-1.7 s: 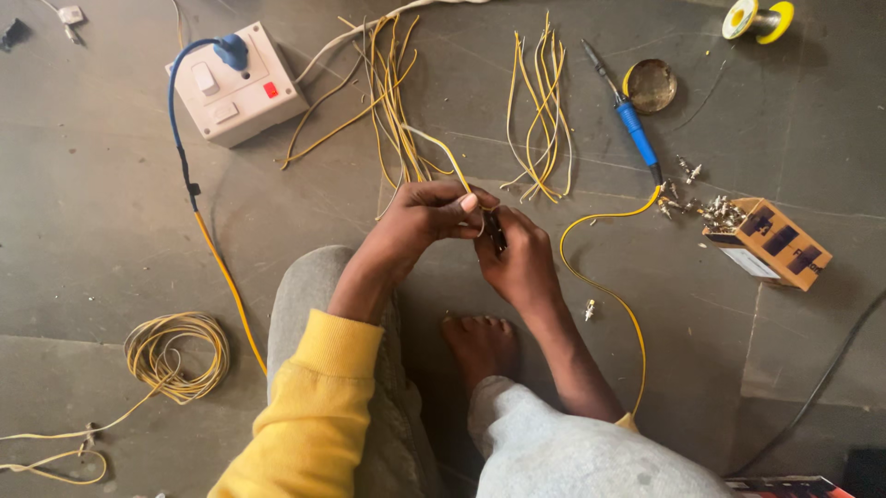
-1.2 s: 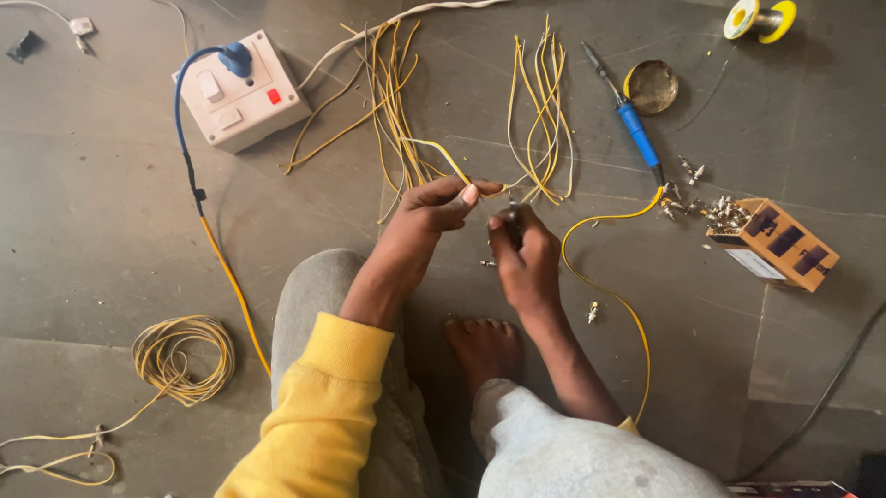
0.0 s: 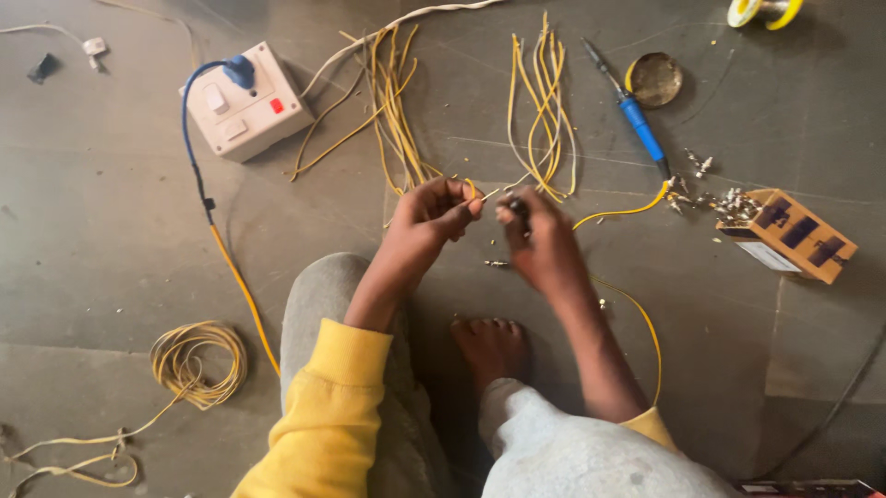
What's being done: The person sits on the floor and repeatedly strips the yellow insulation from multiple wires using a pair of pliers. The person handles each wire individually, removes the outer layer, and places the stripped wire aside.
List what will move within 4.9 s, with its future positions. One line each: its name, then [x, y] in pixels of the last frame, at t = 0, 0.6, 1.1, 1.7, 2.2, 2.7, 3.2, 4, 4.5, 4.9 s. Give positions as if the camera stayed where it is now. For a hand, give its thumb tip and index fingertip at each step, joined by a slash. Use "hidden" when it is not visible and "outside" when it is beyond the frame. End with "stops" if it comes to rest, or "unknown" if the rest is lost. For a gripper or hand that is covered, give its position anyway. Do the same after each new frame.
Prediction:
black and red wire-stripping pliers: [519, 213] [501, 214] [505, 223] [500, 218] [545, 188] [538, 202] [519, 211] [512, 219] [498, 214] [507, 212]
short yellow and white wire: [471, 188] [475, 197] [474, 199] [472, 204] [489, 195] [494, 205] [492, 201] [492, 204] [467, 215] [438, 193]
left hand: [479, 206]/[477, 207] [479, 212]/[478, 207] [483, 213]/[480, 211] [502, 214]/[455, 214] [487, 216]/[478, 210] [493, 215]/[490, 207] [490, 214]/[495, 210] [490, 216]/[495, 209] [511, 227]/[460, 219] [488, 196]/[453, 207]
right hand: [504, 207]/[508, 200] [484, 217]/[491, 193] [489, 221]/[503, 216] [494, 214]/[507, 198] [506, 191]/[503, 180] [503, 190]/[516, 198] [497, 207]/[509, 206] [484, 215]/[505, 211] [493, 220]/[501, 200] [484, 217]/[491, 206]

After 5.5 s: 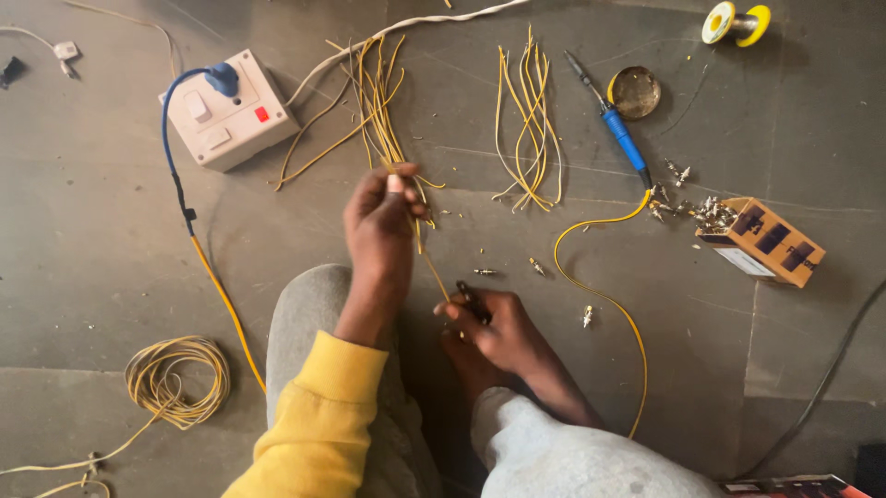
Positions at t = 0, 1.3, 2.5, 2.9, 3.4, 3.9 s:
black and red wire-stripping pliers: [473, 303] [488, 258] [490, 254] [493, 251] stops
short yellow and white wire: hidden [393, 168] [427, 177] stops
left hand: [399, 177]/[418, 169] [430, 224]/[429, 228] [465, 222]/[462, 225] stops
right hand: [450, 308]/[445, 310] [467, 258]/[470, 253] [473, 256]/[490, 254] [477, 256]/[491, 249] [482, 254]/[495, 237] [485, 251]/[497, 229]

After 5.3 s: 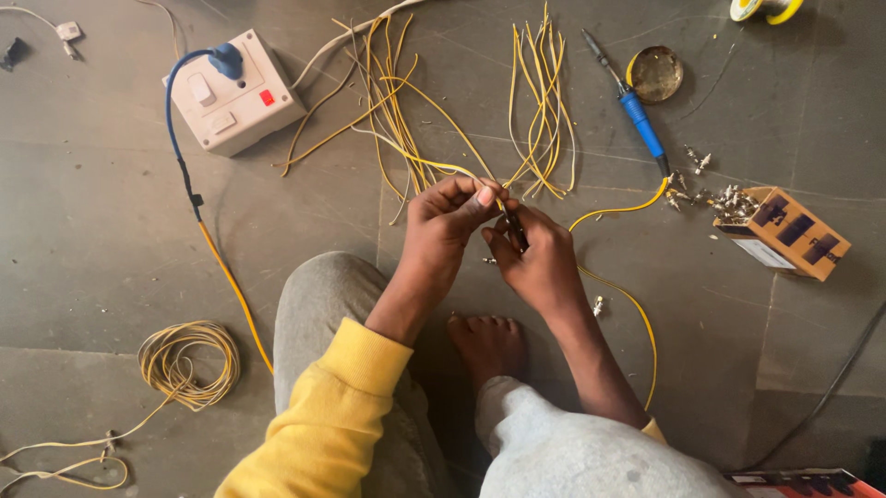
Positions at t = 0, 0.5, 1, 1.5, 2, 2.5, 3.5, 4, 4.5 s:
short yellow and white wire: [422, 160] [423, 159] [415, 163] [430, 155] [416, 143] [409, 146] [425, 159] stops
left hand: [488, 190]/[497, 194] [490, 198]/[495, 196] [476, 190]/[483, 190] [473, 178]/[475, 189] [475, 182]/[475, 189] [483, 191]/[481, 191] [486, 197]/[488, 199] stops

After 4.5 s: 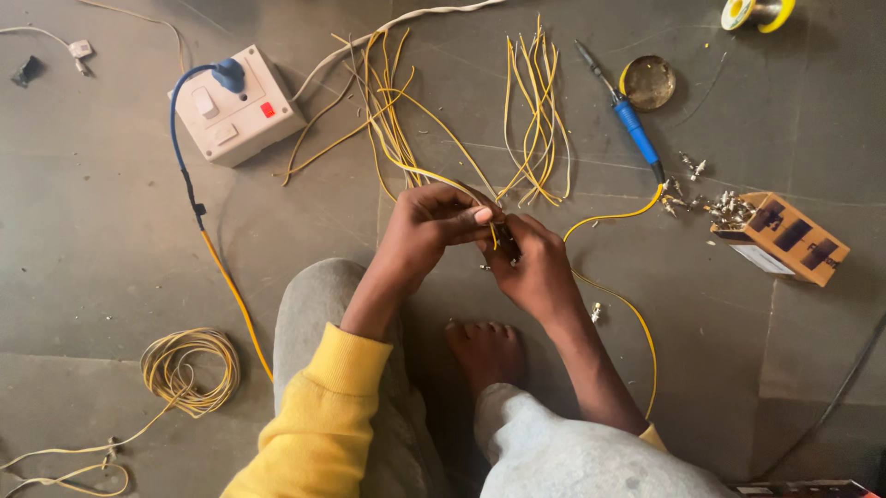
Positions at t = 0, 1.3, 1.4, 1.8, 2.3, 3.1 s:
black and red wire-stripping pliers: [508, 245] [508, 119] [508, 117] [527, 128] [608, 97] [621, 108]
short yellow and white wire: [422, 172] [368, 36] [330, 30] [371, 46] [400, 33] [530, 126]
left hand: [486, 212]/[491, 210] [458, 67]/[472, 66] [459, 70]/[476, 70] [455, 73]/[475, 72] [454, 65]/[468, 73] [509, 134]/[519, 120]
right hand: [485, 240]/[495, 226] [467, 105]/[481, 90] [471, 105]/[488, 96] [491, 110]/[500, 94] [554, 77]/[538, 82] [566, 97]/[572, 89]

